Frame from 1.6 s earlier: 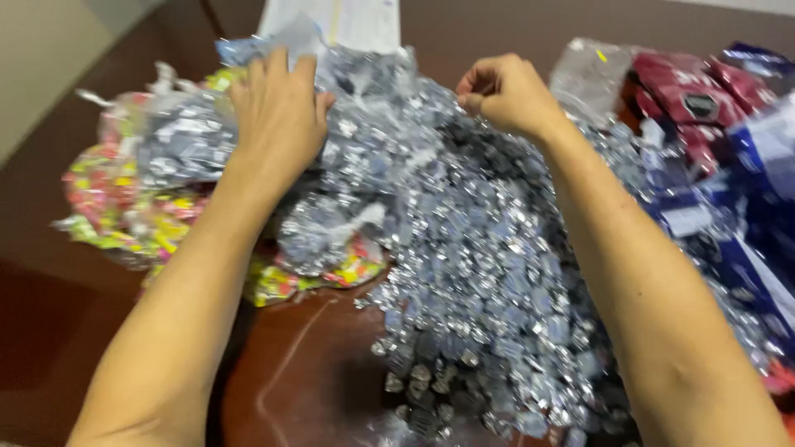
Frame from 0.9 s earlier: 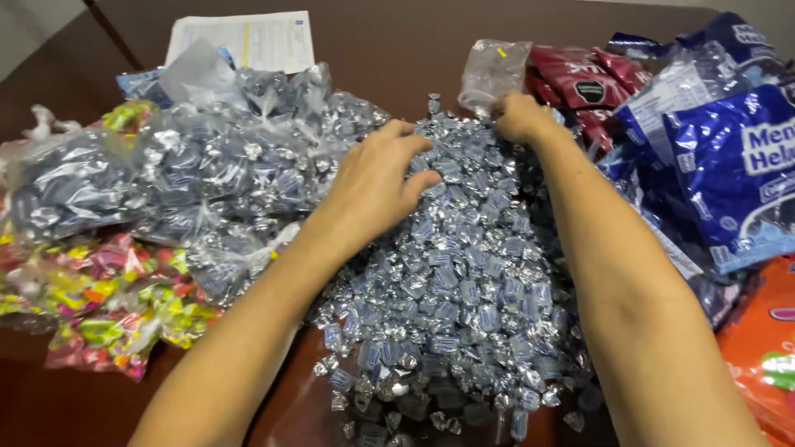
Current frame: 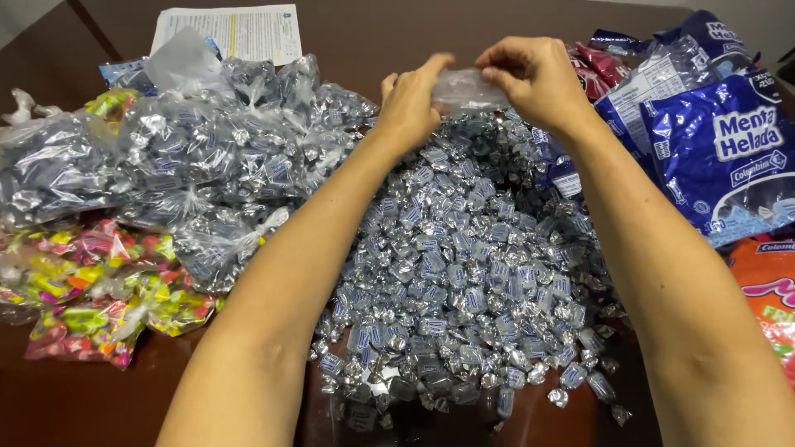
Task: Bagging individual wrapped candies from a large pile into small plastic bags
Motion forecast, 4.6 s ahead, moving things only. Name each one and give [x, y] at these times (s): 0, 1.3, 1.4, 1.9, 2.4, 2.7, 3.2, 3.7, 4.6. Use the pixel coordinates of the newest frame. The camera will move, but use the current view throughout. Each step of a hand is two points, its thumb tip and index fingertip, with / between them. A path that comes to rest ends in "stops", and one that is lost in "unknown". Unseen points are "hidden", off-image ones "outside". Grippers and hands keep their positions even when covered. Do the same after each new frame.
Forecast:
small clear plastic bag: [467, 89] [547, 158] [547, 176] [543, 228] [512, 187] [501, 186] [399, 184] [470, 227] [491, 217]
clear pack of plastic bags with yellow sticker: [460, 84] [350, 95] stops
left hand: [435, 118]/[455, 59] [554, 86]/[539, 63] [535, 99]/[533, 70] [536, 147]/[521, 71] [434, 129]/[416, 141] [438, 134]/[408, 158] [595, 219]/[524, 204] [433, 166]/[460, 182] [460, 181]/[495, 165]
right hand: [483, 75]/[477, 66] [524, 40]/[534, 62] [542, 44]/[569, 85] [581, 222]/[588, 205] [623, 188]/[637, 164] [624, 149]/[650, 127] [516, 212]/[577, 181] [539, 200]/[538, 173] [539, 185]/[563, 164]

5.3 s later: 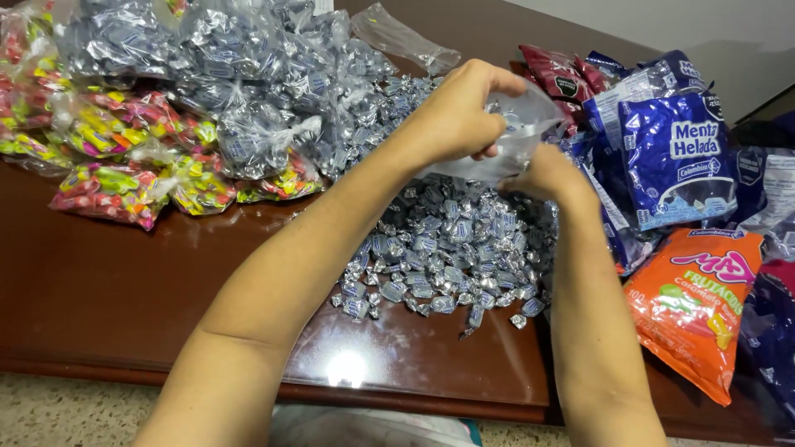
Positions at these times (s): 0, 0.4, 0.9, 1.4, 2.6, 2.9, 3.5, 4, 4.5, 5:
small clear plastic bag: [515, 134] [505, 140] [496, 140] [505, 107] [500, 122] [531, 102] [506, 139] [501, 115] [503, 119] [490, 134]
silver wrapped mint candy: hidden hidden hidden hidden hidden hidden hidden hidden [634, 42] [577, 104]
left hand: [488, 127]/[523, 83] [491, 123]/[521, 87] [486, 128]/[515, 86] [485, 108]/[525, 58] [477, 116]/[514, 63] [512, 97]/[546, 24] [499, 120]/[533, 67] [476, 107]/[513, 55] [480, 112]/[515, 58] [497, 120]/[524, 66]
right hand: [504, 188]/[500, 159] [551, 136]/[541, 117] [516, 140]/[515, 133] [556, 88]/[554, 71] [549, 132]/[528, 121] [497, 185]/[498, 160] [555, 96]/[551, 80] [485, 197]/[495, 175] [638, 72]/[672, 53] [545, 110]/[564, 86]

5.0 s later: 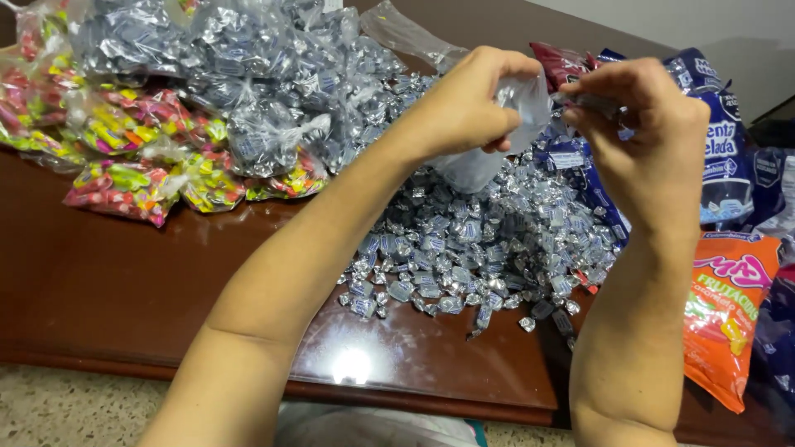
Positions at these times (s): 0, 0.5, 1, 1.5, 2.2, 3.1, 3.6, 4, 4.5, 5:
small clear plastic bag: [503, 134] [505, 157] [554, 115] [535, 124] [544, 133] [543, 134] [547, 143] [538, 140] stops
silver wrapped mint candy: hidden hidden hidden hidden hidden [649, 86] [602, 97] hidden hidden hidden
left hand: [510, 120]/[539, 66] [531, 129]/[557, 113] [541, 110]/[570, 33] [524, 114]/[546, 40] [529, 123]/[560, 56] [526, 127]/[560, 57] [540, 130]/[582, 72] [529, 125]/[562, 59] [530, 122]/[553, 53] [538, 125]/[558, 57]
right hand: [560, 111]/[581, 86] [527, 130]/[534, 105] [553, 199]/[563, 180] [584, 163]/[587, 151] [584, 164]/[590, 158] [666, 74]/[698, 60] [609, 81]/[642, 64] [547, 171]/[560, 154] [576, 131]/[576, 109] [604, 83]/[622, 51]

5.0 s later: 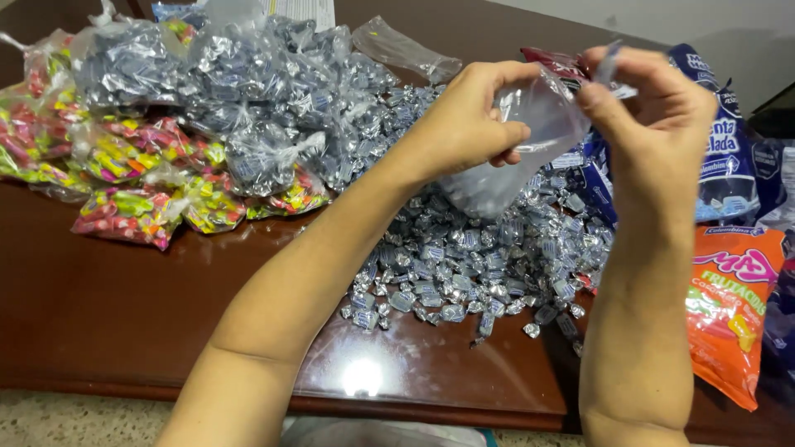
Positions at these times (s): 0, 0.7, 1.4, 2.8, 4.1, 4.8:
small clear plastic bag: [524, 143] [516, 137] [520, 140] [516, 145] [512, 159] [485, 161]
right hand: [581, 88]/[596, 57] [549, 158]/[535, 130] [638, 84]/[653, 68] [562, 162]/[561, 166] [558, 111]/[577, 90] [541, 178]/[527, 171]

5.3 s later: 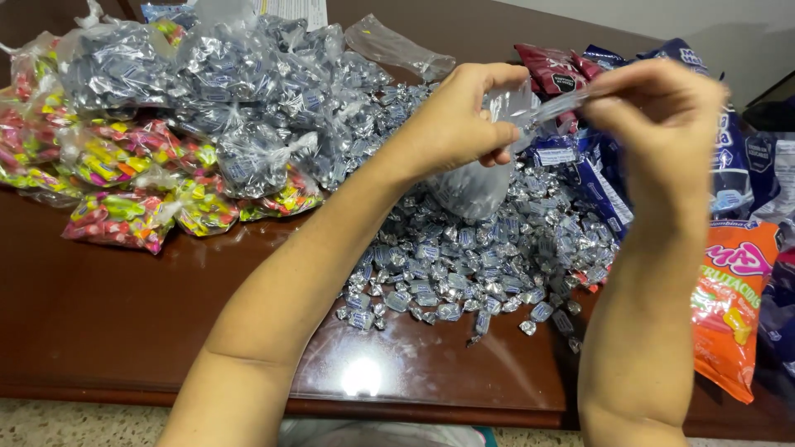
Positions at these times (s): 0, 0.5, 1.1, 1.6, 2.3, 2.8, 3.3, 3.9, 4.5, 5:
small clear plastic bag: [487, 164] [504, 153] [535, 107] [508, 134] [506, 134] [503, 136] [502, 141] [479, 153] [476, 153] [502, 139]
left hand: [513, 136]/[522, 67] [508, 134]/[527, 70] [532, 105]/[525, 23] [515, 125]/[516, 47] [505, 123]/[515, 46] [502, 118]/[512, 47] [513, 127]/[519, 50] [508, 121]/[520, 52] stops
right hand: [582, 102]/[593, 84] [550, 98]/[572, 84] [505, 201]/[504, 184] [624, 57]/[648, 59] [537, 141]/[538, 132] [556, 138]/[541, 134] [588, 105]/[566, 98] [498, 194]/[500, 161] [565, 115]/[565, 92] [580, 132]/[583, 90]

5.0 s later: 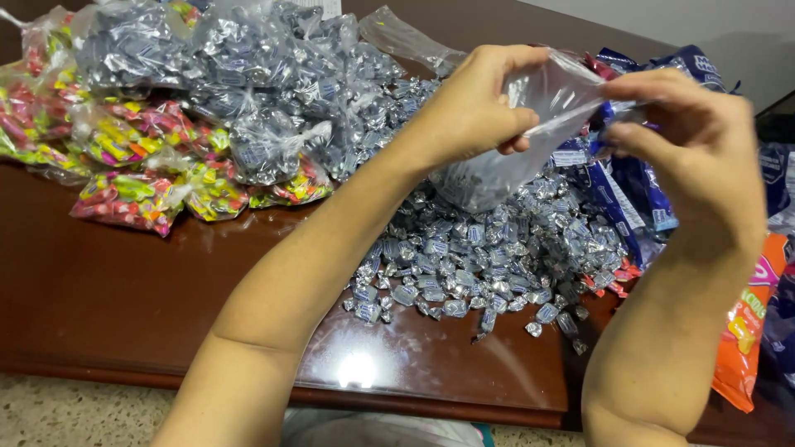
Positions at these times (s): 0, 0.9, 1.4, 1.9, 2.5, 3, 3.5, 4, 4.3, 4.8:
small clear plastic bag: [522, 137] [525, 138] [533, 138] [530, 137] [524, 136] [528, 137] [524, 151] [501, 169] [508, 160] [517, 151]
small bunch of silver wrapped mint candies: hidden hidden hidden hidden hidden [594, 125] [620, 71] [567, 77] [606, 66] [605, 108]
left hand: [527, 125]/[542, 45] [522, 121]/[545, 49] [532, 125]/[550, 52] [524, 122]/[550, 54] [522, 119]/[545, 51] [526, 123]/[544, 49] [537, 131]/[572, 68] [551, 105]/[563, 97] [547, 105]/[558, 85] [545, 126]/[560, 54]
right hand: [603, 133]/[608, 91] [508, 194]/[509, 170] [687, 69]/[706, 52] [589, 94]/[589, 75] [540, 167]/[538, 155] [577, 139]/[585, 138] [609, 81]/[638, 63] [553, 96]/[583, 76] [598, 85]/[628, 69] [573, 128]/[584, 101]

